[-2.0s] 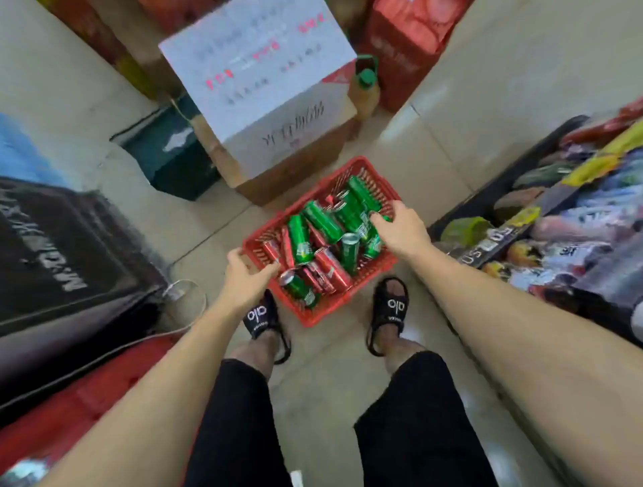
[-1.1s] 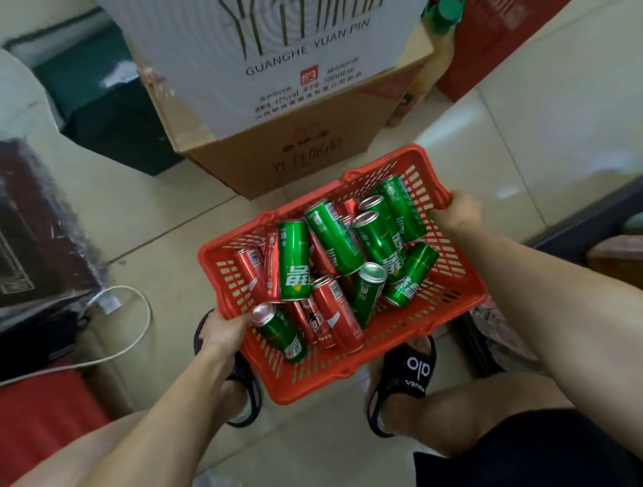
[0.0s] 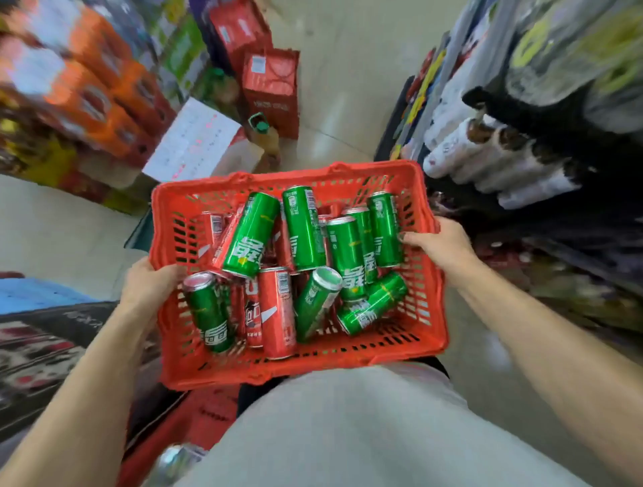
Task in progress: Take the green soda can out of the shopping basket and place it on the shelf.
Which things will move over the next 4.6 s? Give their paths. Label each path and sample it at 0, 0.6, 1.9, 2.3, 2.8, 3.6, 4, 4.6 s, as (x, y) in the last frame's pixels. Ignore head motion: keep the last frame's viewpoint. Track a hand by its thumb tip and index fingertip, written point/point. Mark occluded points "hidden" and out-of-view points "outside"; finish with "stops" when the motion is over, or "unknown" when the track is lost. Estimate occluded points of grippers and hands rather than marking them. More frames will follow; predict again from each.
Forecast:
red plastic shopping basket: (299, 276) (515, 374) outside outside outside outside outside outside
left hand: (189, 276)/(186, 271) (391, 250)/(384, 242) outside outside outside outside outside outside
right hand: (400, 238)/(406, 237) (609, 434)/(615, 425) outside outside outside outside outside outside

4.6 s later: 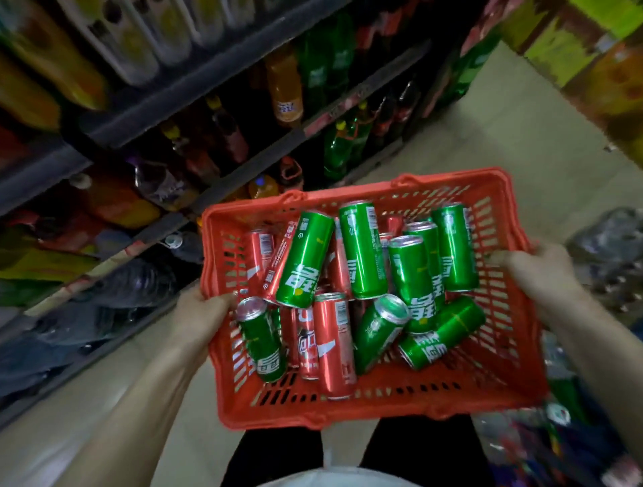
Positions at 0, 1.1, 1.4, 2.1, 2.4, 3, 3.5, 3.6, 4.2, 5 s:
red plastic shopping basket: (370, 301) (327, 256) (325, 252) stops
bunch of green soda cans: hidden hidden hidden (313, 243) (313, 243) (313, 248) (320, 242) (322, 240) (326, 225) (324, 222)
left hand: (242, 303)/(242, 286) (281, 287)/(278, 280) (280, 285)/(280, 279) (284, 255)/(265, 247) (305, 247)/(285, 245) (301, 243)/(282, 246) (315, 229)/(306, 227) (316, 226)/(308, 224) (313, 220)/(310, 222) (320, 216)/(312, 211)
right hand: (490, 259)/(487, 248) (354, 217)/(354, 214) (349, 212)/(351, 211) (349, 207)/(355, 209) (331, 227)/(338, 221) (323, 256)/(333, 255) (329, 252)/(337, 246) (331, 250)/(338, 246) (336, 208)/(336, 209) (324, 218)/(330, 211)

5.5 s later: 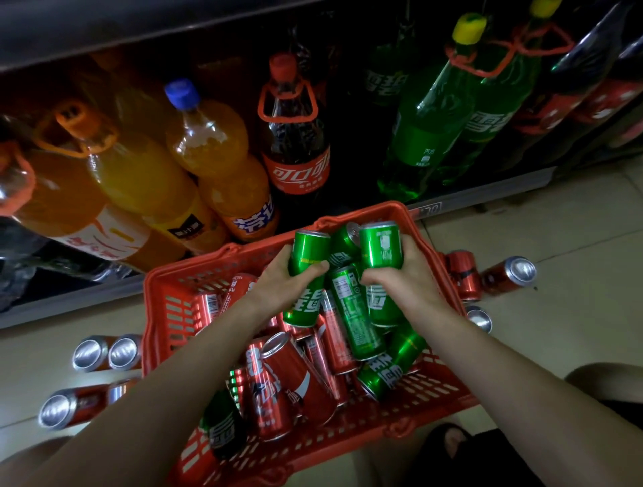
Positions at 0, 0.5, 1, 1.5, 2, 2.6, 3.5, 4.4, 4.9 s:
bunch of green soda cans: (346, 275) (323, 277) (305, 312) (307, 309) (343, 311) (344, 314) hidden hidden hidden
left hand: (328, 261)/(316, 251) (305, 258)/(307, 264) (268, 243)/(305, 270) (265, 249)/(294, 269) (341, 283)/(327, 271) (349, 292)/(303, 268) unknown
right hand: (362, 281)/(376, 243) (318, 276)/(323, 236) (322, 393)/(305, 332) (327, 369)/(327, 310) (342, 295)/(360, 274) (345, 276)/(333, 294) unknown

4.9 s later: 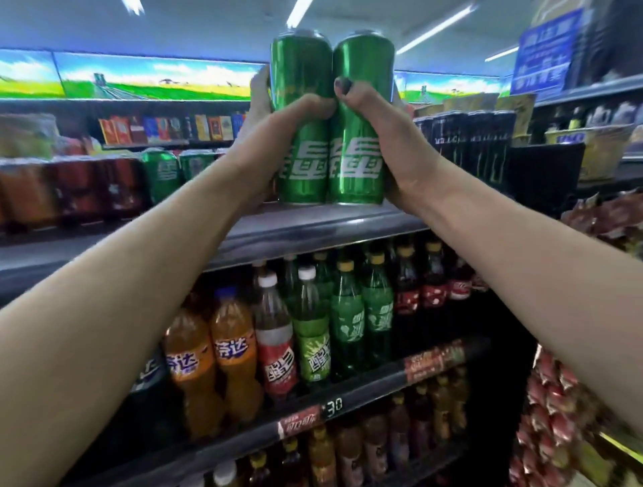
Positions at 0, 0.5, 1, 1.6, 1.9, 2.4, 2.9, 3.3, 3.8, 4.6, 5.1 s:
bunch of green soda cans: (332, 120) (346, 131) (351, 153) (358, 159) (358, 158) (376, 156) (376, 157) (378, 156) (374, 157) (377, 156) (408, 168)
left hand: (330, 119)/(305, 93) (347, 127)/(335, 130) (355, 152)/(318, 129) (364, 162)/(318, 144) (355, 192)/(328, 161) (375, 182)/(329, 159) (373, 182)/(328, 153) (371, 173)/(339, 152) (365, 168)/(335, 158) (374, 174)/(330, 154) (365, 239)/(361, 229)
right hand: (324, 104)/(331, 103) (339, 117)/(343, 108) (348, 144)/(356, 123) (362, 136)/(370, 129) (361, 175)/(369, 137) (373, 162)/(415, 127) (389, 169)/(415, 123) (388, 175)/(388, 150) (382, 174)/(388, 157) (386, 166)/(394, 150) (401, 215)/(398, 216)

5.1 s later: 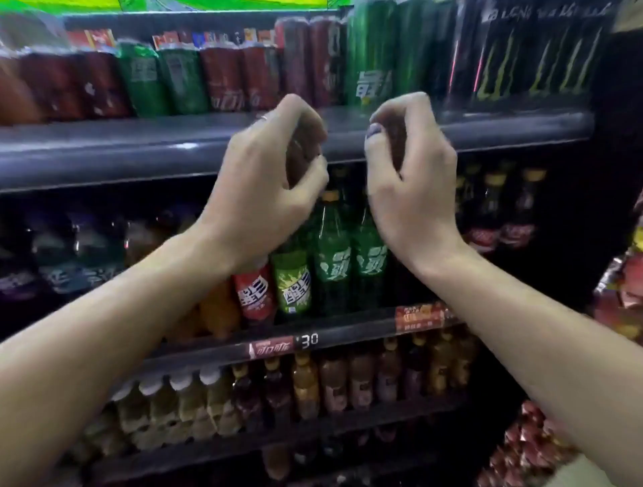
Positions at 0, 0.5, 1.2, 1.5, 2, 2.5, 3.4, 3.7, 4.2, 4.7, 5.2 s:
left hand: (319, 160)/(315, 145) outside/(270, 478) outside outside outside outside outside outside outside outside outside
right hand: (378, 130)/(376, 132) (281, 465)/(285, 465) outside outside outside outside outside outside outside outside outside

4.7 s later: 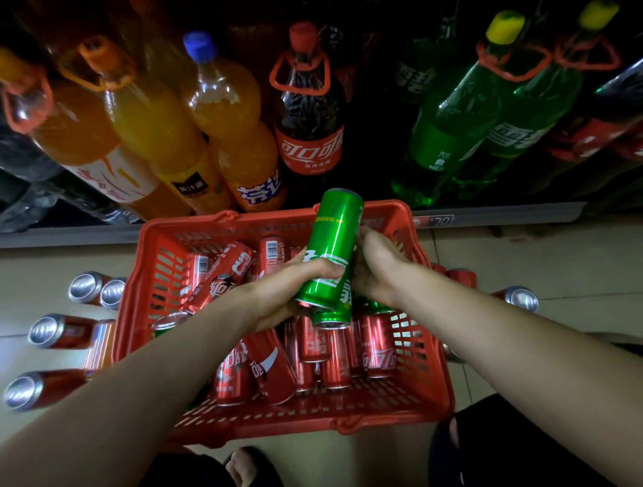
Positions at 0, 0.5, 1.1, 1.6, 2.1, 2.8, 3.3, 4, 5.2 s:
bunch of green soda cans: (334, 261) (339, 276) (328, 279) (326, 270) (356, 217) hidden hidden hidden hidden
left hand: (344, 278)/(346, 259) (359, 305)/(346, 270) (330, 304)/(320, 278) (335, 299)/(326, 255) (370, 256)/(313, 137) unknown
right hand: (353, 233)/(329, 242) (364, 277)/(368, 267) (338, 306)/(372, 273) (342, 271)/(314, 271) (360, 203)/(355, 187) unknown

